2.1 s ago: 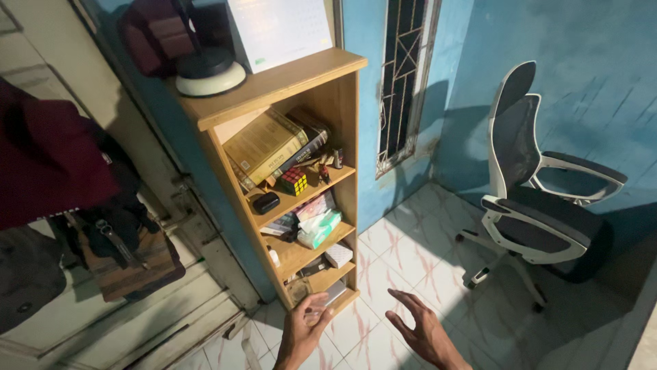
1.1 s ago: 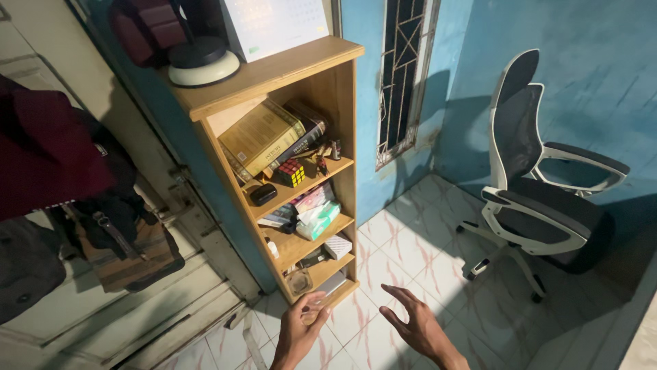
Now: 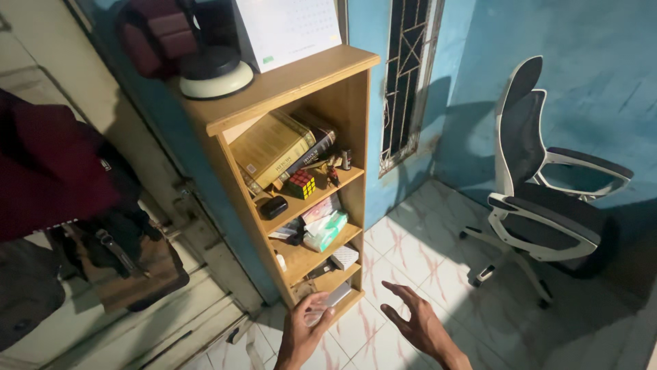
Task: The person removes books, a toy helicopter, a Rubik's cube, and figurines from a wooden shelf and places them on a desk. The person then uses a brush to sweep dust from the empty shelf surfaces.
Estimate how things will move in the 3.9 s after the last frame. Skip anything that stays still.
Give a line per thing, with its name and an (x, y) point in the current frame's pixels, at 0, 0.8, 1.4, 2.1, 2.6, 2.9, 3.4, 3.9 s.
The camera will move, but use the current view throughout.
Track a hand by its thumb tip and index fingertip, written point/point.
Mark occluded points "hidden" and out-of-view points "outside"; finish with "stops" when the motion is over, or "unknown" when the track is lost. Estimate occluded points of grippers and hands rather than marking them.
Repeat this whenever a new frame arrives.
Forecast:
yellow hardcover book (Shahih Muslim): (271, 149) (271, 149) (271, 149) (286, 156) (287, 151) (288, 156) (276, 157) (292, 156)
left hand: (332, 310)/(326, 295) (312, 232)/(303, 214) (296, 169)/(291, 136) (286, 169)/(286, 144) (283, 150)/(275, 124) (288, 162)/(282, 139) (287, 161)/(276, 138) (285, 158)/(257, 147)
right hand: (385, 309)/(383, 282) (333, 218)/(342, 194) (321, 153)/(326, 145) (309, 142)/(303, 142) (304, 136)/(306, 137) (298, 140)/(300, 140) (282, 125)/(294, 117) (313, 129)/(321, 127)

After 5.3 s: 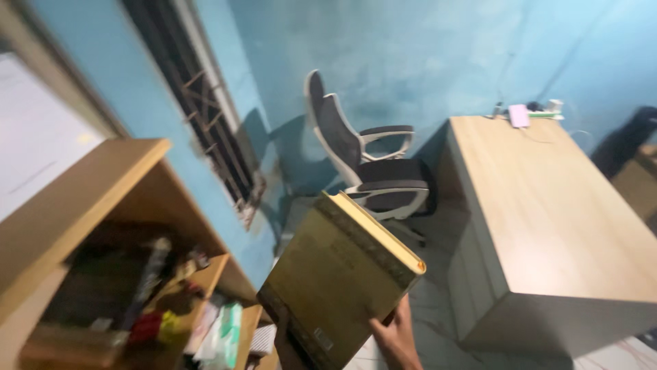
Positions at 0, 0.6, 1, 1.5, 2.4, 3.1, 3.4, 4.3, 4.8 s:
yellow hardcover book (Shahih Muslim): (339, 283) (563, 278) (606, 274) (608, 249) (572, 235) (555, 246) (558, 249) hidden hidden
left hand: (291, 311)/(304, 299) (490, 285)/(465, 270) (562, 274)/(537, 251) (595, 265)/(569, 255) (558, 259)/(535, 252) (521, 271)/(499, 261) (525, 270)/(503, 257) (401, 305)/(396, 295) (251, 328)/(226, 328)
right hand: (365, 314)/(385, 275) (595, 298)/(581, 296) (625, 284)/(620, 287) (610, 241)/(629, 239) (563, 239)/(564, 230) (543, 269)/(542, 242) (537, 272)/(539, 251) (401, 303)/(387, 296) (259, 286)/(241, 286)

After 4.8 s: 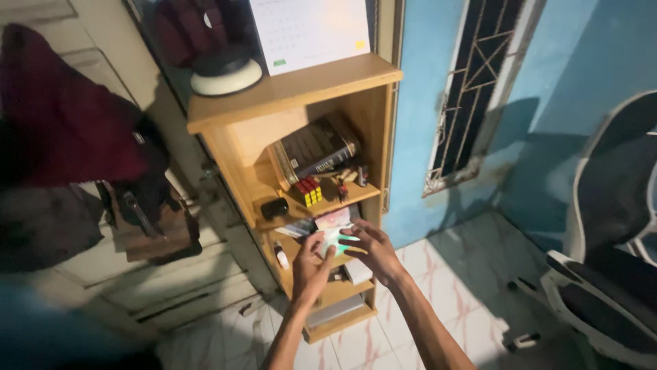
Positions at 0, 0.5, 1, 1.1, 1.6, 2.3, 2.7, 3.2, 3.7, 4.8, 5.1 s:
black hardcover book with gold borders (Shahih Bukhari): (314, 150) (318, 144) (322, 168) (322, 170) (317, 174) (301, 157) (314, 167) (429, 268) outside hidden hidden
left hand: (333, 248)/(322, 233) (293, 175)/(276, 172) (289, 169)/(275, 168) (289, 169)/(275, 171) (279, 166)/(272, 168) (256, 155)/(248, 157) (270, 184)/(259, 189) (361, 250)/(366, 247) outside outside outside
right hand: (357, 230)/(352, 220) (350, 143)/(364, 132) (339, 149)/(362, 147) (340, 151)/(361, 152) (342, 146)/(359, 151) (332, 118)/(341, 112) (351, 155)/(354, 152) (486, 308)/(496, 304) outside unknown

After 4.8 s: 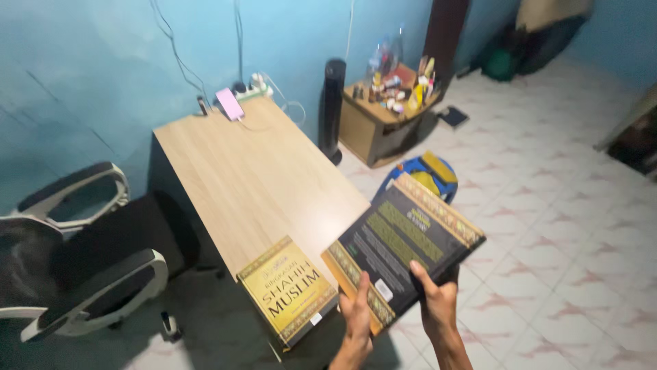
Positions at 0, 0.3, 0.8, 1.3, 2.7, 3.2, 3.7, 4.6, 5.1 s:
black hardcover book with gold borders (Shahih Bukhari): (402, 250) (389, 209) (381, 195) (362, 197) (339, 240) (338, 245) (334, 247) hidden hidden
left hand: (363, 285)/(358, 283) (367, 250)/(360, 251) (410, 239)/(381, 228) (371, 245)/(347, 243) (280, 311)/(259, 318) (283, 311)/(252, 323) (280, 314)/(248, 323) outside outside
right hand: (414, 271)/(428, 252) (401, 219)/(412, 208) (374, 218)/(379, 194) (341, 230)/(346, 210) (350, 257)/(361, 253) (350, 258)/(361, 254) (336, 258)/(337, 232) outside outside

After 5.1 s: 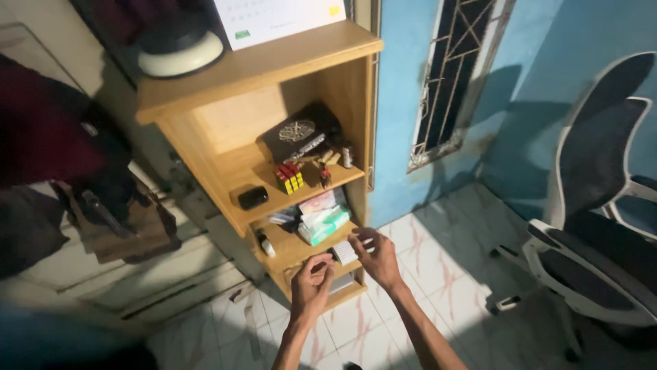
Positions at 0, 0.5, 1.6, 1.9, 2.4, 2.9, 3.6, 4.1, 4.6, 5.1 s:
red and gold toy helicopter: (324, 171) (319, 163) (338, 186) (342, 189) (336, 188) (376, 241) outside outside outside outside
Rubik's cube: (289, 177) (285, 173) (259, 173) stops
small gold and red rotor blade: hidden hidden hidden (288, 160) (313, 197) (349, 248) outside outside outside outside
left hand: (332, 267)/(330, 258) (289, 183)/(272, 157) (281, 168)/(281, 164) (288, 175)/(290, 168) (301, 190)/(306, 185) (348, 250)/(356, 245) outside outside outside outside
right hand: (352, 237)/(354, 232) (311, 173)/(327, 166) (335, 200)/(344, 196) (338, 202)/(346, 197) (334, 203)/(345, 195) (370, 252)/(383, 249) outside outside outside outside

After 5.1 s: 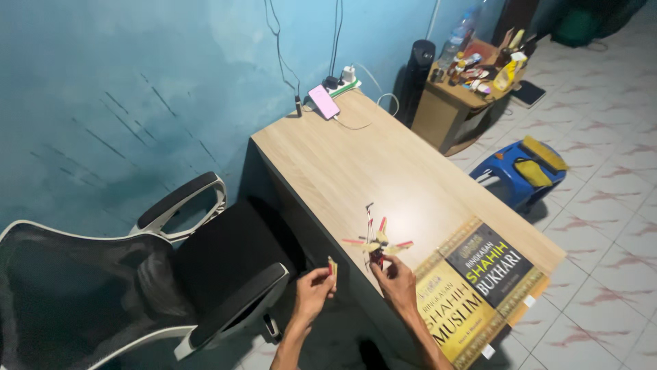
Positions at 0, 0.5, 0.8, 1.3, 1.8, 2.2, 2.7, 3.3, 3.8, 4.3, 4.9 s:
red and gold toy helicopter: (376, 250) (340, 176) (325, 174) (323, 170) (304, 171) (304, 171) hidden hidden hidden hidden hidden
small gold and red rotor blade: (333, 273) (317, 205) (316, 202) (319, 196) hidden hidden hidden hidden hidden hidden hidden
left hand: (334, 276)/(334, 272) (319, 207)/(318, 207) (316, 207)/(314, 207) (314, 204)/(309, 194) (258, 248)/(255, 245) outside outside unknown
right hand: (374, 267)/(382, 260) (336, 187)/(344, 184) (325, 188)/(331, 182) (326, 186)/(333, 178) (264, 232)/(275, 238) outside outside outside outside outside unknown

